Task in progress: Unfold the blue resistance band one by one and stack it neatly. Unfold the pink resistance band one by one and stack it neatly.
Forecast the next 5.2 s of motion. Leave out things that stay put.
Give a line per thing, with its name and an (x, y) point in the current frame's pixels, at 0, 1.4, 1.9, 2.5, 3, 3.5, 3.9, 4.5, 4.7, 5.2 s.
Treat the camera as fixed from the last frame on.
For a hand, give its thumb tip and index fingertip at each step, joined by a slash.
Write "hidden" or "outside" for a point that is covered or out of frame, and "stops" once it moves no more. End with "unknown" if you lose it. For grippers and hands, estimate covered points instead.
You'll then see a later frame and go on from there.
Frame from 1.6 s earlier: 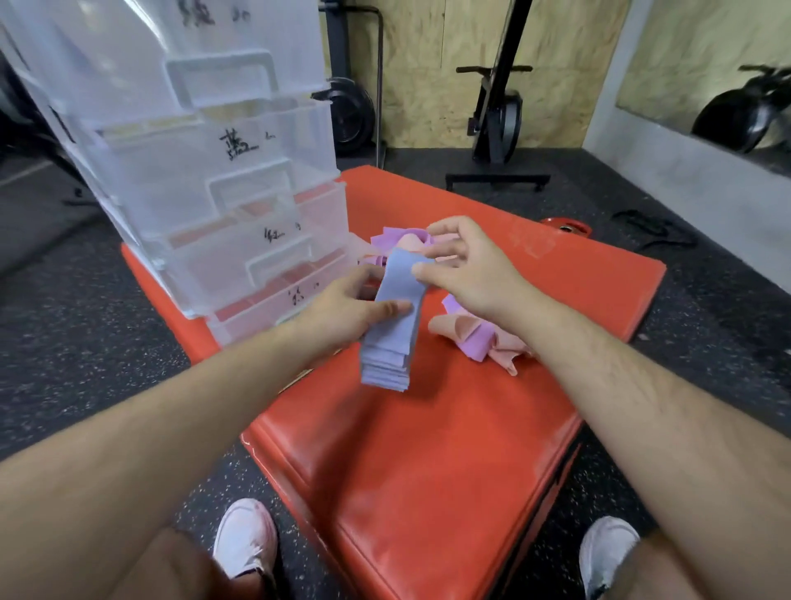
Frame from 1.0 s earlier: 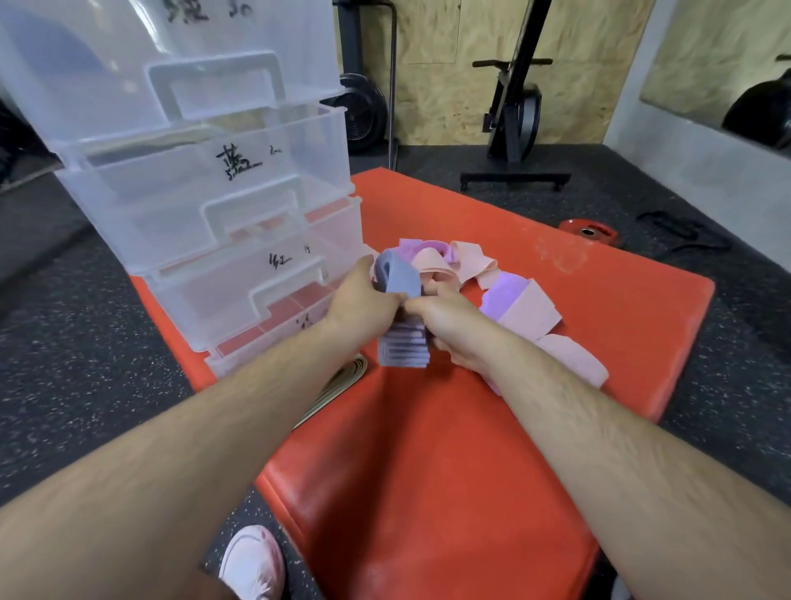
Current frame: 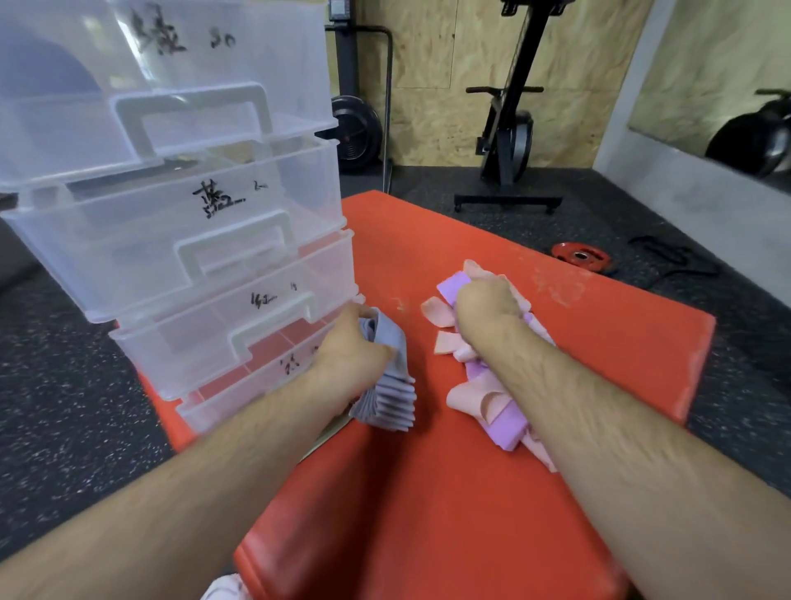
stack of blue resistance bands: (388, 374) (377, 337) (383, 340) (392, 420) stops
pink resistance band: hidden hidden hidden (567, 417) (558, 378) (521, 334) (504, 352) (493, 351) (483, 351) (464, 364)
bunch of purple resistance bands: (467, 303) (505, 328) stops
left hand: (387, 346)/(378, 312) (381, 359)/(382, 352) (393, 352)/(396, 325) (563, 441)/(554, 391) (532, 346)/(543, 351) (511, 287)/(522, 283) (507, 338)/(504, 318) (490, 333)/(485, 322) (484, 343)/(475, 312) (394, 338)/(390, 340)
right hand: (462, 304)/(464, 295) (385, 346)/(383, 322) (421, 339)/(399, 319) (577, 435)/(557, 385) (595, 362)/(580, 354) (534, 334)/(545, 320) (517, 306)/(493, 321) (523, 343)/(502, 347) (509, 356)/(488, 348) (508, 399)/(520, 385)

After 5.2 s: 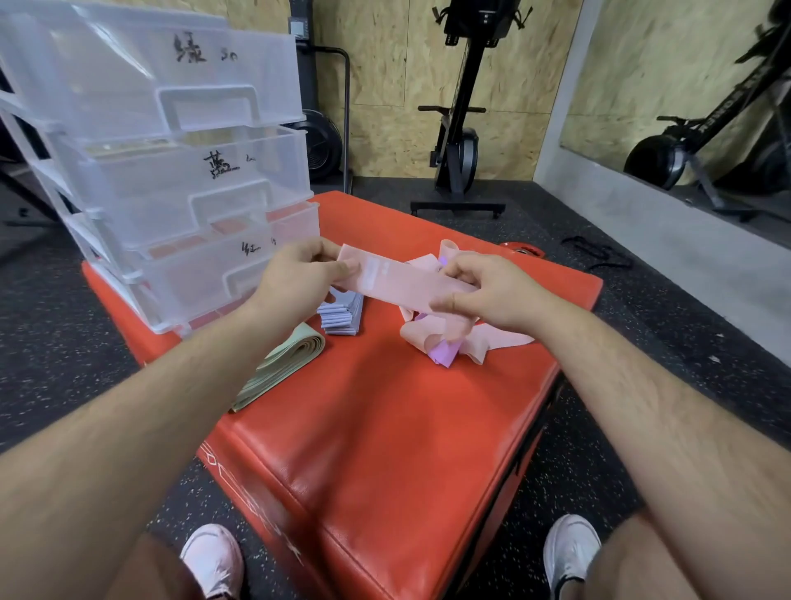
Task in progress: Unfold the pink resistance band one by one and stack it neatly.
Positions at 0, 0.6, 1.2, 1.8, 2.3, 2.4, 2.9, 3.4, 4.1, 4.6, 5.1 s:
pink resistance band: (403, 285) (415, 386) (415, 395) (418, 397) (418, 397) (418, 397) (418, 397) (418, 397) (418, 397) (418, 397) hidden
pink resistance band: (430, 332) (430, 332) (430, 332) (452, 316) (451, 306) (447, 301) (433, 281) (421, 297) (397, 281) (420, 368) (418, 398)
left hand: (352, 263)/(349, 267) (316, 371)/(309, 370) (317, 394)/(323, 395) (419, 342)/(410, 323) (432, 311)/(431, 303) (435, 297)/(431, 292) (418, 267)/(417, 248) (420, 257)/(409, 258) (324, 235)/(319, 244) (326, 356)/(313, 356) (318, 384)/(317, 380)
right hand: (432, 303)/(441, 295) (496, 384)/(486, 367) (511, 400)/(501, 396) (460, 346)/(449, 349) (449, 329)/(444, 325) (438, 325)/(441, 315) (436, 260)/(439, 276) (421, 277)/(417, 278) (460, 310)/(462, 305) (515, 361)/(505, 346) (509, 395)/(497, 380)

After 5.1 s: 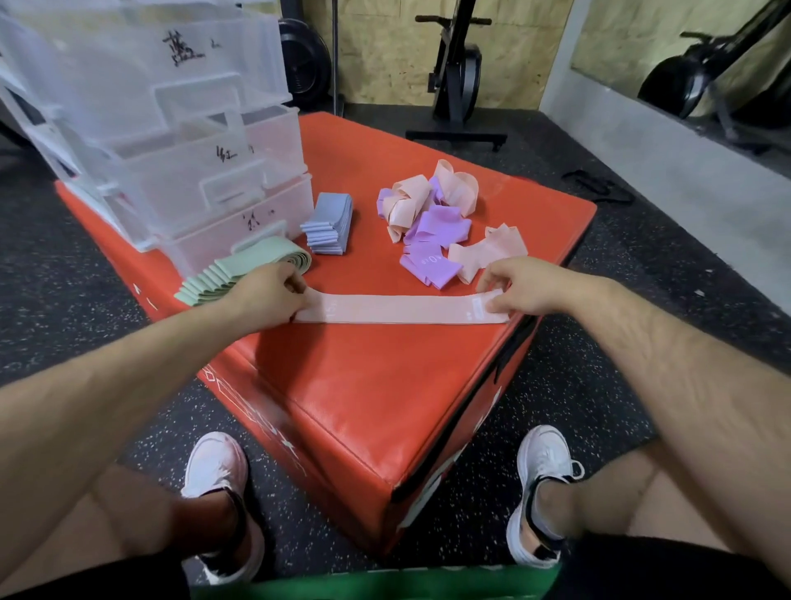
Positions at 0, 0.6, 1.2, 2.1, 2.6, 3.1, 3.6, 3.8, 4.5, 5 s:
pink resistance band: (487, 251) (487, 251) (492, 238) (455, 231) (449, 236) (439, 221) (407, 263) (399, 293) (400, 308) (409, 306)
left hand: (305, 298)/(304, 294) (332, 290)/(335, 290) (437, 263)/(442, 258) (432, 231)/(434, 231) (441, 228)/(436, 226) (387, 195)/(386, 197) (310, 259)/(302, 255) (307, 290)/(294, 284) (314, 301)/(304, 299) (368, 235)/(368, 235)
right hand: (491, 310)/(480, 296) (492, 293)/(483, 297) (491, 275)/(466, 269) (469, 223)/(452, 220) (446, 237)/(442, 237) (471, 248)/(482, 245) (503, 272)/(498, 262) (496, 292)/(488, 279) (490, 313)/(487, 307) (442, 238)/(438, 245)

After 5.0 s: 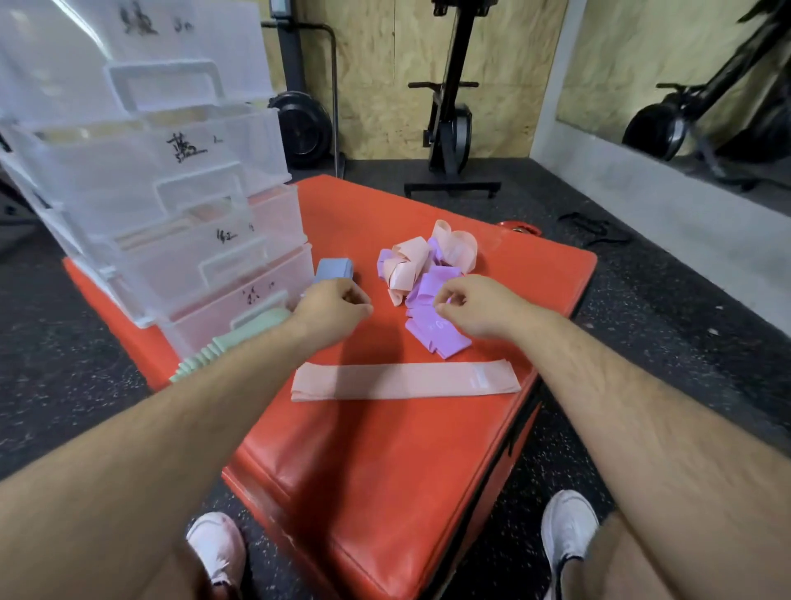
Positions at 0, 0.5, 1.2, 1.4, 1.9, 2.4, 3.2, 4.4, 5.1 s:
pink resistance band: (454, 246) (454, 246) (461, 237) (457, 257) (460, 244) (449, 247) (425, 276) (412, 294) (411, 378)
left hand: (368, 306)/(368, 306) (407, 273)/(410, 245) (404, 276)/(408, 275) (411, 271)/(409, 255) (455, 255)/(440, 233) (432, 233)/(436, 237) (400, 240)/(396, 244) (320, 286)/(313, 278) (314, 374)/(314, 362)
right hand: (443, 306)/(440, 312) (425, 276)/(423, 246) (451, 251)/(454, 270) (471, 243)/(451, 232) (471, 239)/(450, 211) (457, 238)/(445, 201) (436, 241)/(421, 233) (507, 301)/(499, 291) (502, 376)/(491, 357)

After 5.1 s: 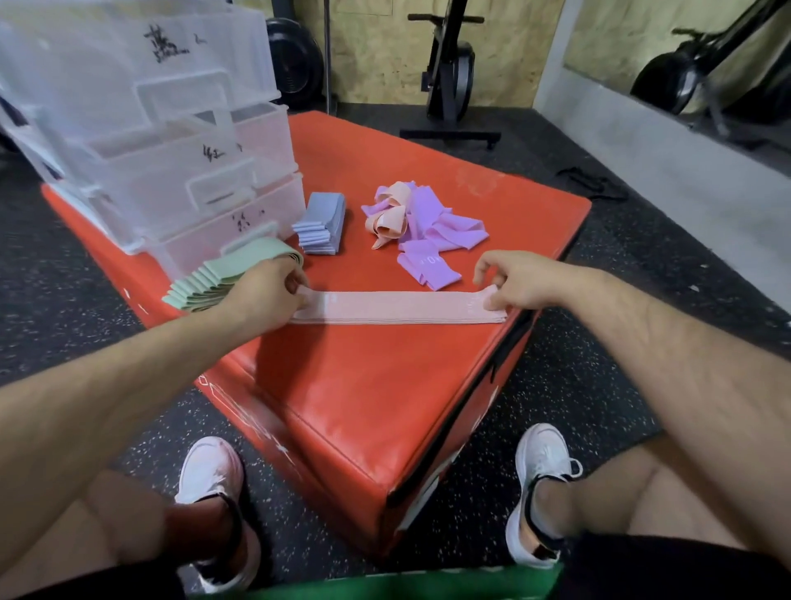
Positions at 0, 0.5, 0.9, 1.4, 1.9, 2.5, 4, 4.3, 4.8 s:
pink resistance band: (392, 205) (392, 205) (390, 207) (388, 193) (401, 196) (390, 201) (392, 226) (398, 283) (398, 307)
left hand: (306, 300)/(306, 289) (314, 271)/(315, 279) (375, 237)/(374, 229) (384, 173)/(376, 177) (390, 174)/(389, 174) (390, 166)/(383, 148) (290, 179)/(282, 189) (299, 254)/(295, 250) (296, 299)/(304, 283)
right hand: (488, 307)/(479, 288) (457, 266)/(453, 271) (405, 233)/(389, 237) (407, 187)/(388, 187) (423, 167)/(410, 176) (395, 172)/(399, 140) (490, 242)/(486, 240) (492, 270)/(491, 279) (480, 296)/(474, 287)

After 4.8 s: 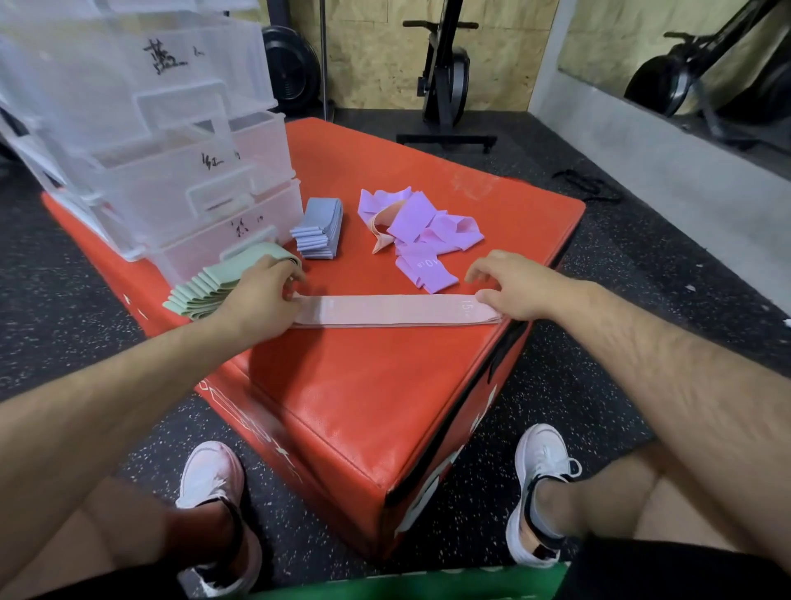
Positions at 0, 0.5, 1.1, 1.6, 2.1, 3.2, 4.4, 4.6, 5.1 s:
pink resistance band: (383, 228) (383, 228) (385, 209) (378, 192) (352, 189) (378, 245) (401, 308) stops
left hand: (294, 302)/(303, 286) (345, 322)/(349, 300) (381, 244)/(380, 246) (370, 202)/(375, 187) (340, 184)/(351, 172) (296, 232)/(291, 228) (398, 334)/(404, 317) stops
right hand: (476, 298)/(470, 288) (452, 310)/(453, 293) (404, 243)/(385, 241) (402, 205)/(382, 181) (372, 202)/(371, 203) (474, 246)/(477, 249) (478, 304)/(494, 304) (474, 308)/(485, 300) (480, 315)/(490, 315)

